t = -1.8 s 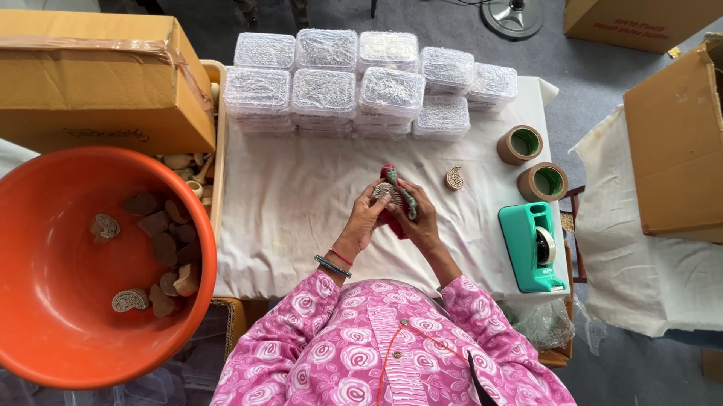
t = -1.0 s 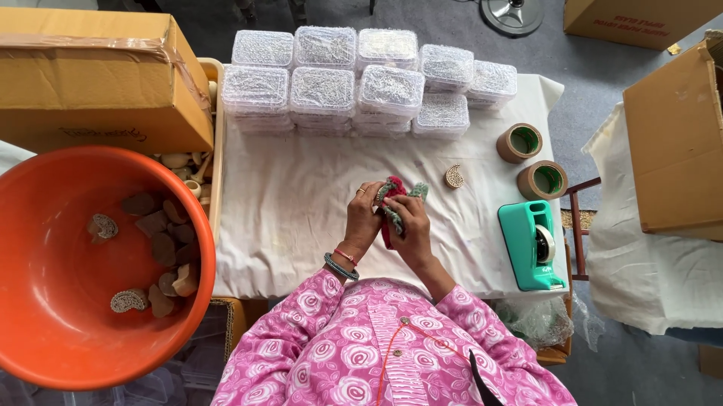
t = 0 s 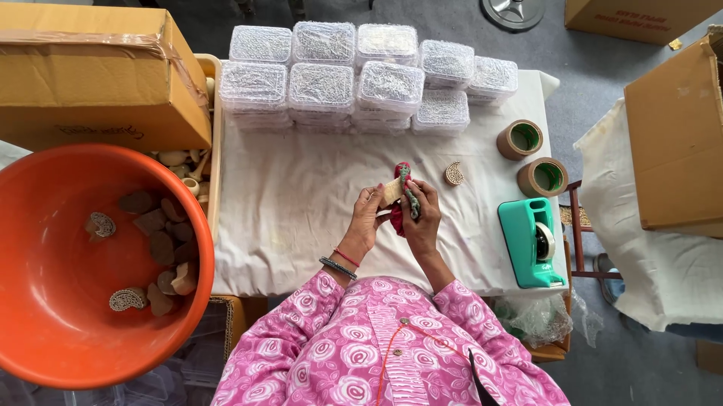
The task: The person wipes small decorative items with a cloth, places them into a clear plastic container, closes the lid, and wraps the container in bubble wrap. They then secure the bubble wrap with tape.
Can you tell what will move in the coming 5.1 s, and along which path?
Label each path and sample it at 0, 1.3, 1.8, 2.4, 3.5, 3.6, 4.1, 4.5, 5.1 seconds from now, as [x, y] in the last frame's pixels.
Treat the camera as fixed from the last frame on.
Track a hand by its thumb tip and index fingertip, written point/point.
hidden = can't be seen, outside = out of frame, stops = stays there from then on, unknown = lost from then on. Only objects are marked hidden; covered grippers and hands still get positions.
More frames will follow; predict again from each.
carved wooden paisley block: [390, 193] [378, 182] [403, 199] [395, 187] [390, 199] [390, 197] [387, 200] [377, 193] [371, 203]
red and green patterned cloth: [404, 200] [422, 201] [420, 187] [416, 201] [413, 225] [426, 210] [407, 218] [411, 221] [382, 237]
left hand: [378, 188]/[384, 190] [376, 186]/[373, 179] [410, 211]/[405, 192] [394, 196]/[386, 173] [389, 204]/[387, 185] [389, 202]/[389, 184] [388, 206]/[386, 190] [369, 193]/[375, 181] [362, 194]/[374, 193]
right hand: [402, 198]/[407, 182] [423, 202]/[424, 192] [428, 171]/[424, 175] [422, 188]/[422, 182] [416, 225]/[408, 206] [427, 212]/[428, 197] [411, 202]/[412, 199] [409, 210]/[413, 203] [385, 239]/[377, 223]

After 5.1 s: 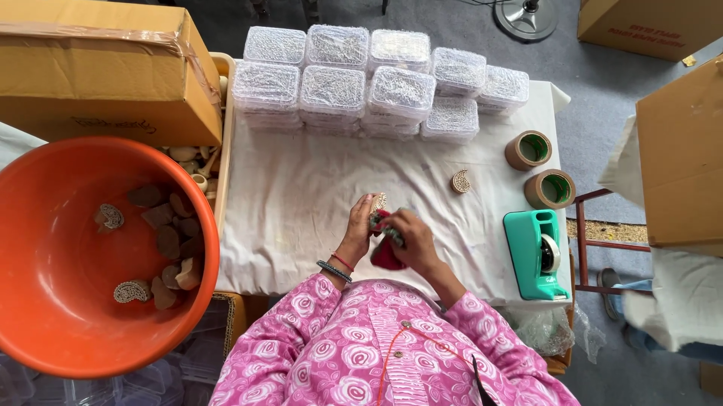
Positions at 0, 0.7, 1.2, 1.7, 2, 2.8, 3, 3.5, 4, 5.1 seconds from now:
carved wooden paisley block: [377, 205] [384, 204] [371, 195] [410, 214] [438, 184] [442, 176] stops
red and green patterned cloth: [387, 239] [410, 218] [411, 247] [439, 244] [439, 244] [439, 244] [435, 245] [435, 238] [436, 241] [434, 231]
left hand: [369, 196]/[381, 196] [378, 192]/[392, 198] [363, 190]/[374, 191] [404, 214]/[396, 200] [386, 228]/[381, 217] [347, 244]/[350, 241] [344, 243]/[348, 240] [265, 306]/[272, 307] [176, 341]/[147, 378] [170, 376]/[149, 369]
right hand: [390, 241]/[382, 226] [417, 200]/[420, 193] [412, 243]/[404, 226] [406, 230]/[412, 199] [426, 196]/[439, 176] [433, 189]/[451, 171] [420, 239]/[435, 215] [446, 227]/[449, 215] [445, 232]/[451, 219] [442, 235]/[448, 222]

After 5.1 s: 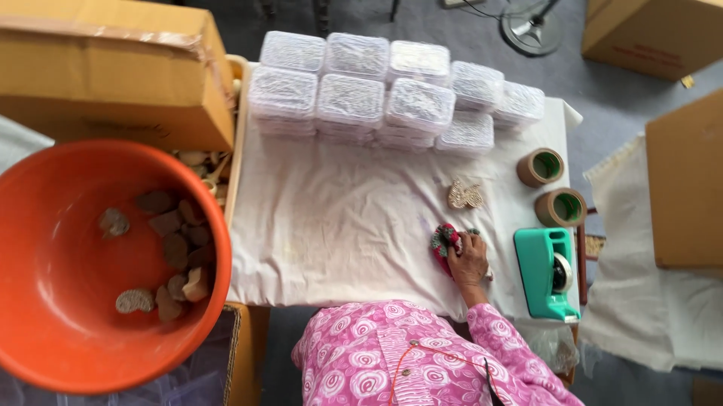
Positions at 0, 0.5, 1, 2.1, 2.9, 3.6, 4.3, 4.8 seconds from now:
red and green patterned cloth: [450, 245] [452, 245] [452, 242] [399, 201] [415, 200] [422, 205] [413, 221] [420, 210]
clear plastic hinged container: hidden hidden [384, 214] [414, 209] [421, 209] [415, 210] [409, 207] [409, 216]
left hand: [175, 387]/[152, 379] [166, 325]/[150, 297] [360, 217]/[362, 196] [388, 203]/[392, 187] [386, 198]/[405, 191] [388, 199]/[408, 192] [393, 199]/[402, 186] [395, 200]/[408, 191]
right hand: [452, 248]/[459, 235] [451, 247]/[458, 234] [437, 248]/[457, 229] [397, 210]/[399, 191] [408, 204]/[412, 185] [414, 199]/[421, 183] [408, 214]/[412, 205] [413, 207]/[422, 187]

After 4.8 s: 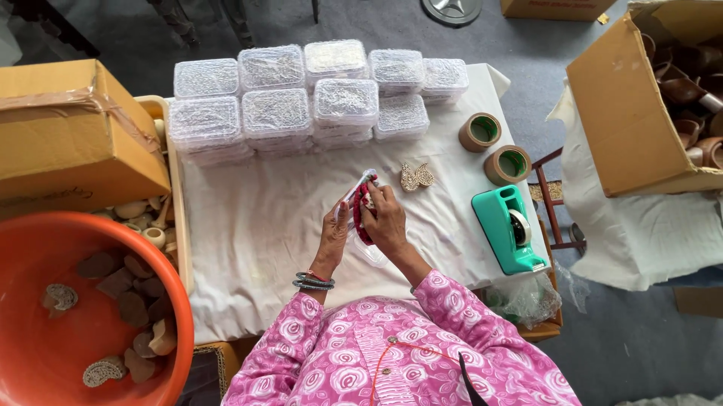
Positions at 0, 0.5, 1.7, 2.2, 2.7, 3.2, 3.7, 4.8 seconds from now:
red and green patterned cloth: [364, 210] [351, 242] [352, 241] [365, 224] [353, 230] [350, 248] [362, 237] [377, 209]
clear plastic hinged container: [364, 214] [364, 205] [358, 204] [349, 195] [345, 197] [334, 194] [330, 203] [352, 211]
left hand: [344, 203]/[358, 189] [332, 192]/[343, 176] [327, 188]/[338, 179] [320, 185]/[333, 178] [322, 194]/[334, 184] [299, 192]/[308, 179] [291, 209]/[303, 198] [341, 226]/[345, 202]
right hand: [368, 204]/[372, 182] [355, 239]/[348, 217] [351, 251]/[345, 243] [346, 237]/[351, 215] [347, 222]/[359, 214] [345, 237]/[332, 226] [362, 238]/[368, 218] [373, 212]/[372, 199]

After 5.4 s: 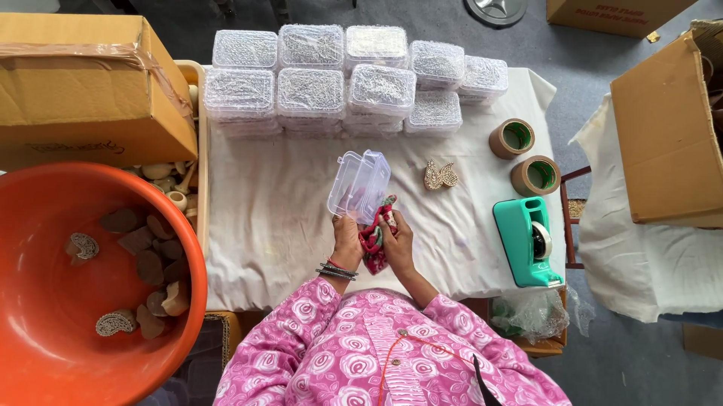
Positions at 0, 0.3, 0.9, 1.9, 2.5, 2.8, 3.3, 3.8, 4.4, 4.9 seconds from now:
red and green patterned cloth: [376, 238] [379, 237] [397, 196] [428, 223] [413, 222] [425, 210] [382, 210] [373, 225] [417, 226] [375, 223]
clear plastic hinged container: [359, 187] [352, 189] [368, 198] [373, 209] [378, 232] [376, 236] [357, 229] [363, 225] [367, 212] [369, 224]
left hand: [361, 208]/[353, 187] [351, 213]/[342, 184] [367, 209]/[369, 197] [355, 214]/[361, 196] [367, 224]/[368, 217] [353, 218]/[355, 197] [342, 221]/[336, 203] [363, 225]/[350, 191] [341, 207]/[331, 186] [351, 214]/[349, 203]
right hand: [383, 216]/[383, 211] [384, 225]/[386, 218] [401, 194]/[400, 179] [437, 207]/[434, 196] [412, 219]/[413, 203] [425, 200]/[426, 190] [379, 228]/[375, 210] [375, 226]/[372, 215] [412, 207]/[408, 199] [374, 239]/[367, 225]

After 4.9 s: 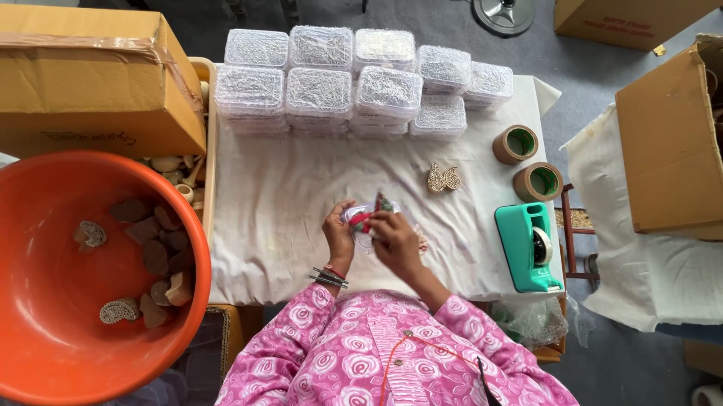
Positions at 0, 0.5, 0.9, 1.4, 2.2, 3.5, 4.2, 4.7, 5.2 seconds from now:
red and green patterned cloth: [377, 220] [427, 217] [427, 238] [413, 234] [383, 233] [456, 273] stops
clear plastic hinged container: [372, 222] [387, 233] [377, 224] [413, 227] [400, 232] [372, 224] [388, 204] [367, 201] [367, 201]
left hand: [354, 211]/[353, 200] [359, 218]/[363, 211] [352, 223]/[353, 213] [376, 222]/[377, 214] [367, 224]/[370, 212] [347, 216]/[358, 213] [341, 244]/[337, 237] [358, 251]/[342, 231] [372, 226]/[347, 200]
right hand: [376, 236]/[369, 221] [425, 200]/[419, 189] [423, 229]/[421, 217] [402, 229]/[403, 220] [368, 254]/[365, 248] [437, 241]/[445, 222] [410, 207]/[413, 202] [410, 188]/[425, 166] [427, 188]/[430, 168]

